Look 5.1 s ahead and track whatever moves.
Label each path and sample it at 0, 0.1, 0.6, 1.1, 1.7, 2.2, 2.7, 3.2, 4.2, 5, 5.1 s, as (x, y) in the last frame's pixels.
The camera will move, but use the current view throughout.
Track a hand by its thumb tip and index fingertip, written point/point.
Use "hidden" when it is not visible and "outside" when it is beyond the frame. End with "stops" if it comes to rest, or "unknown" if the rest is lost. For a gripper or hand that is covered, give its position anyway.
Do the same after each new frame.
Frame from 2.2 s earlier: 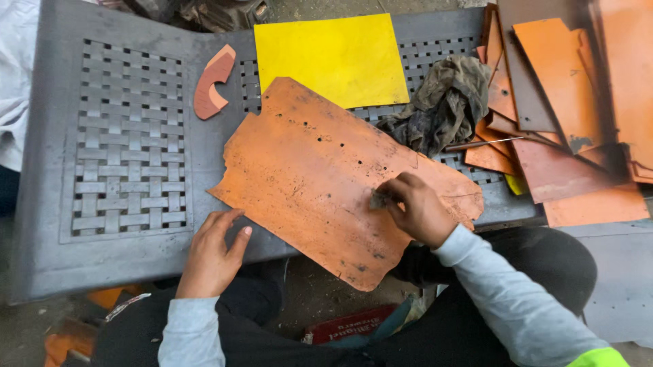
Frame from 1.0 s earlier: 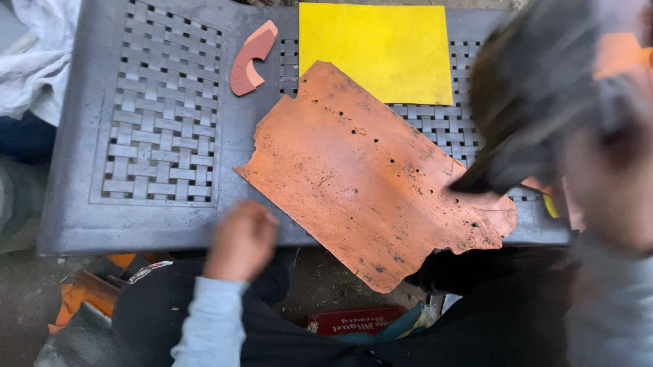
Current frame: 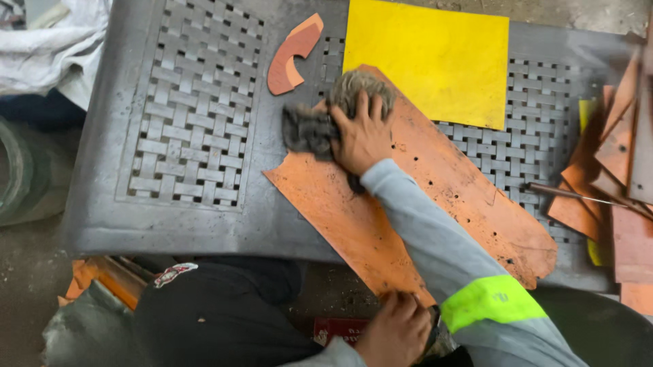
dirty grey rag: (337, 117) (339, 117) (353, 259) (260, 178) (465, 278) (383, 184) (370, 64) (474, 213) (495, 227) (351, 199) (327, 171)
left hand: (422, 337)/(421, 314) (420, 338)/(421, 318) (417, 351)/(410, 325) (412, 347)/(405, 327) (403, 365)/(407, 348) (381, 295)/(377, 268) (377, 298)/(376, 272) (373, 298)/(373, 263) (369, 282)/(373, 262) (382, 320)/(388, 304) (395, 318)/(396, 297)
right hand: (335, 146)/(333, 116) (337, 151)/(335, 123) (378, 292)/(351, 267) (279, 195)/(266, 177) (475, 284)/(472, 255) (386, 200)/(387, 165) (370, 87)/(377, 55) (472, 246)/(480, 215) (494, 257)/(513, 226) (353, 232)/(345, 197) (328, 206)/(321, 171)

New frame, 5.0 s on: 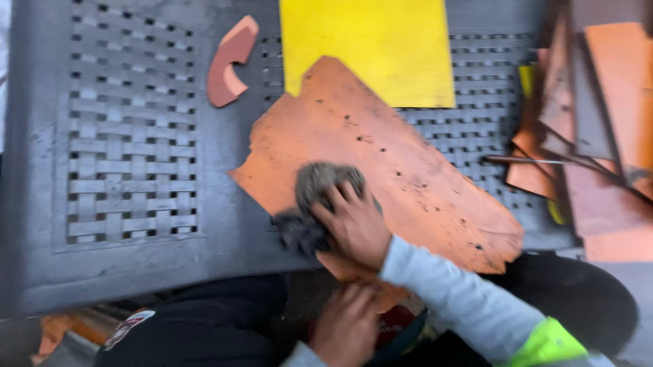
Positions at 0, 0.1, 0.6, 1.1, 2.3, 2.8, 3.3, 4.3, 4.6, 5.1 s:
large orange sheet with holes: (367, 183) (367, 183) (367, 183) (367, 183) (381, 213) (375, 207) stops
dirty grey rag: (318, 202) (291, 178) (270, 195) (214, 163) (409, 277) (301, 141) (380, 176) (375, 297) (418, 315) (517, 254)
left hand: (368, 317)/(372, 300) (381, 312)/(379, 290) (382, 309)/(375, 295) (385, 307)/(383, 283) (321, 253)/(315, 230) (328, 244)/(319, 219) (337, 242)/(316, 212) (319, 242)/(313, 213) (300, 249)/(294, 250) (330, 309)/(332, 301)
right hand: (326, 234)/(311, 201) (296, 213)/(283, 178) (284, 218)/(261, 207) (232, 182)/(213, 147) (434, 315)/(425, 280) (313, 156)/(306, 122) (403, 195)/(398, 157) (398, 342)/(390, 308) (448, 327)/(434, 295) (557, 273)/(550, 249)

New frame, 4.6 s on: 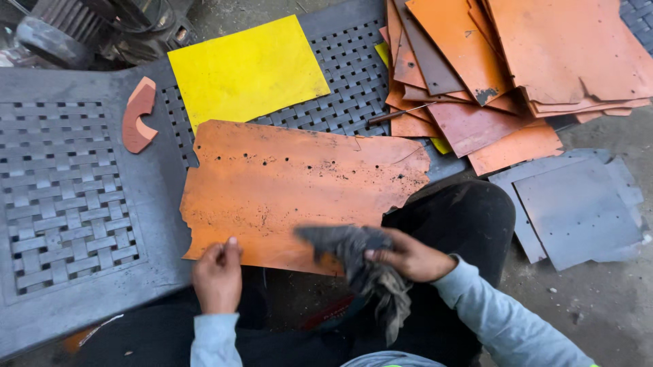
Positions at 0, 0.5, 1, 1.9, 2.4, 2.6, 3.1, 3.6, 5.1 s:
large orange sheet with holes: (296, 194) (296, 194) (296, 194) (293, 186) (207, 180) (211, 144) (263, 186) (278, 193) (286, 195)
dirty grey rag: (365, 267) (416, 183) (544, 35) (489, 38) stops
awl with brown handle: (398, 113) (398, 113) (398, 113) (381, 87) (430, 104) (417, 118) (370, 174) (372, 186) (384, 213)
small curved orange template: hidden hidden hidden hidden (344, 156) (344, 156) (363, 167) hidden (357, 227)
left hand: (241, 241)/(241, 246) (293, 290)/(295, 285) (291, 264)/(279, 274) (328, 253)/(334, 249) (184, 287)/(193, 272) (110, 225)/(119, 227) (166, 159)/(166, 160) (193, 158)/(191, 150) (208, 258)/(190, 251)
right hand: (371, 257)/(357, 238) (421, 179)/(414, 164) (546, 49)/(559, 30) (386, 98)/(384, 89) (417, 99)/(413, 101) (403, 119)/(397, 115) (369, 175)/(376, 162) (371, 193)/(382, 182) (378, 233)/(376, 224)

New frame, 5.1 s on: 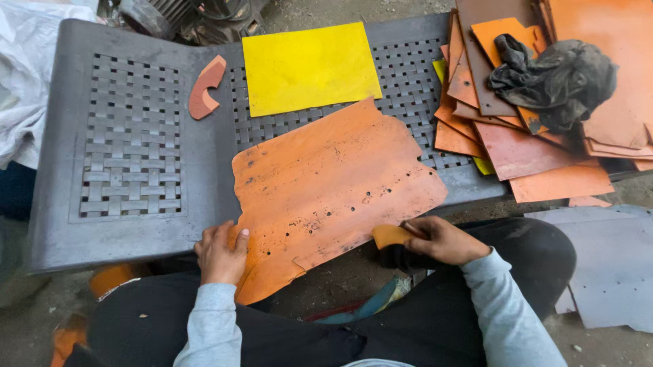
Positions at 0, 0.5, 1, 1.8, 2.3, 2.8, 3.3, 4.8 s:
large orange sheet with holes: (326, 194) (324, 190) (346, 182) (366, 162) (349, 201) (361, 196) (348, 205) (354, 199)
awl with brown handle: (416, 230) (393, 217) (417, 161) (368, 94) (320, 148) (356, 190) (448, 198) (338, 214)
small curved orange template: (390, 236) (371, 209) (386, 152) (353, 119) (286, 153) (270, 187) stops
left hand: (246, 234)/(231, 224) (250, 240)/(230, 239) (297, 244)/(293, 262) (260, 202)/(260, 185) (238, 211)/(227, 200) (263, 202)/(252, 167) (235, 187)/(234, 180) (249, 196)/(249, 185)
right hand: (408, 248)/(407, 240) (383, 226)/(381, 230) (400, 171)/(402, 179) (393, 98)/(370, 93) (321, 150)/(316, 144) (367, 190)/(354, 170) (443, 199)/(446, 192) (331, 202)/(324, 193)

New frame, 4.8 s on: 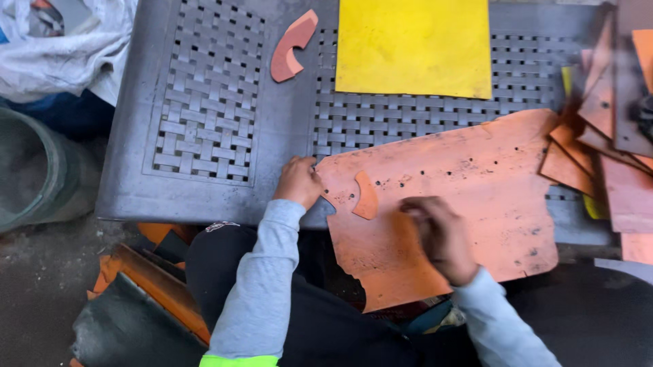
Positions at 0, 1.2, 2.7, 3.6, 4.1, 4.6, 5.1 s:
large orange sheet with holes: (439, 209) (423, 187) stops
awl with brown handle: (426, 229) (360, 194) (358, 194) stops
small curved orange template: (366, 195) (322, 150) (318, 152) stops
left hand: (313, 175)/(313, 161) (317, 150)/(329, 148) (320, 149)/(328, 148) (316, 151)/(327, 149) (319, 153)/(325, 148) (316, 149)/(325, 145) (319, 158)/(326, 150)
right hand: (420, 213)/(413, 201) (345, 196)/(341, 180) (341, 195)/(340, 187) stops

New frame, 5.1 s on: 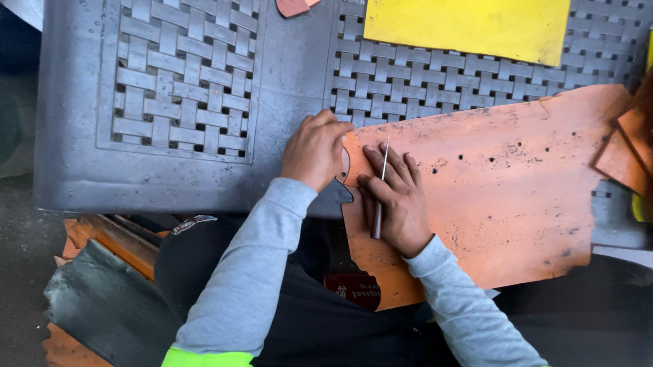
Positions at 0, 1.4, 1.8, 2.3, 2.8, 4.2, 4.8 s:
awl with brown handle: (381, 194) (391, 191) (390, 193) (390, 193) (389, 192) (399, 150) (398, 156)
small curved orange template: (354, 160) (357, 160) (355, 161) (355, 162) (354, 160) (347, 142) (348, 143)
left hand: (338, 139)/(347, 129) (350, 182)/(349, 163) (337, 165)/(347, 158) (338, 164)/(349, 157) (337, 167)/(349, 157) (358, 183)/(349, 155) (358, 186)/(351, 155)
right hand: (364, 192)/(363, 182) (368, 192)/(372, 173) (366, 190)/(373, 177) (365, 190)/(372, 178) (365, 190)/(373, 178) (381, 136)/(378, 142) (381, 143)/(376, 148)

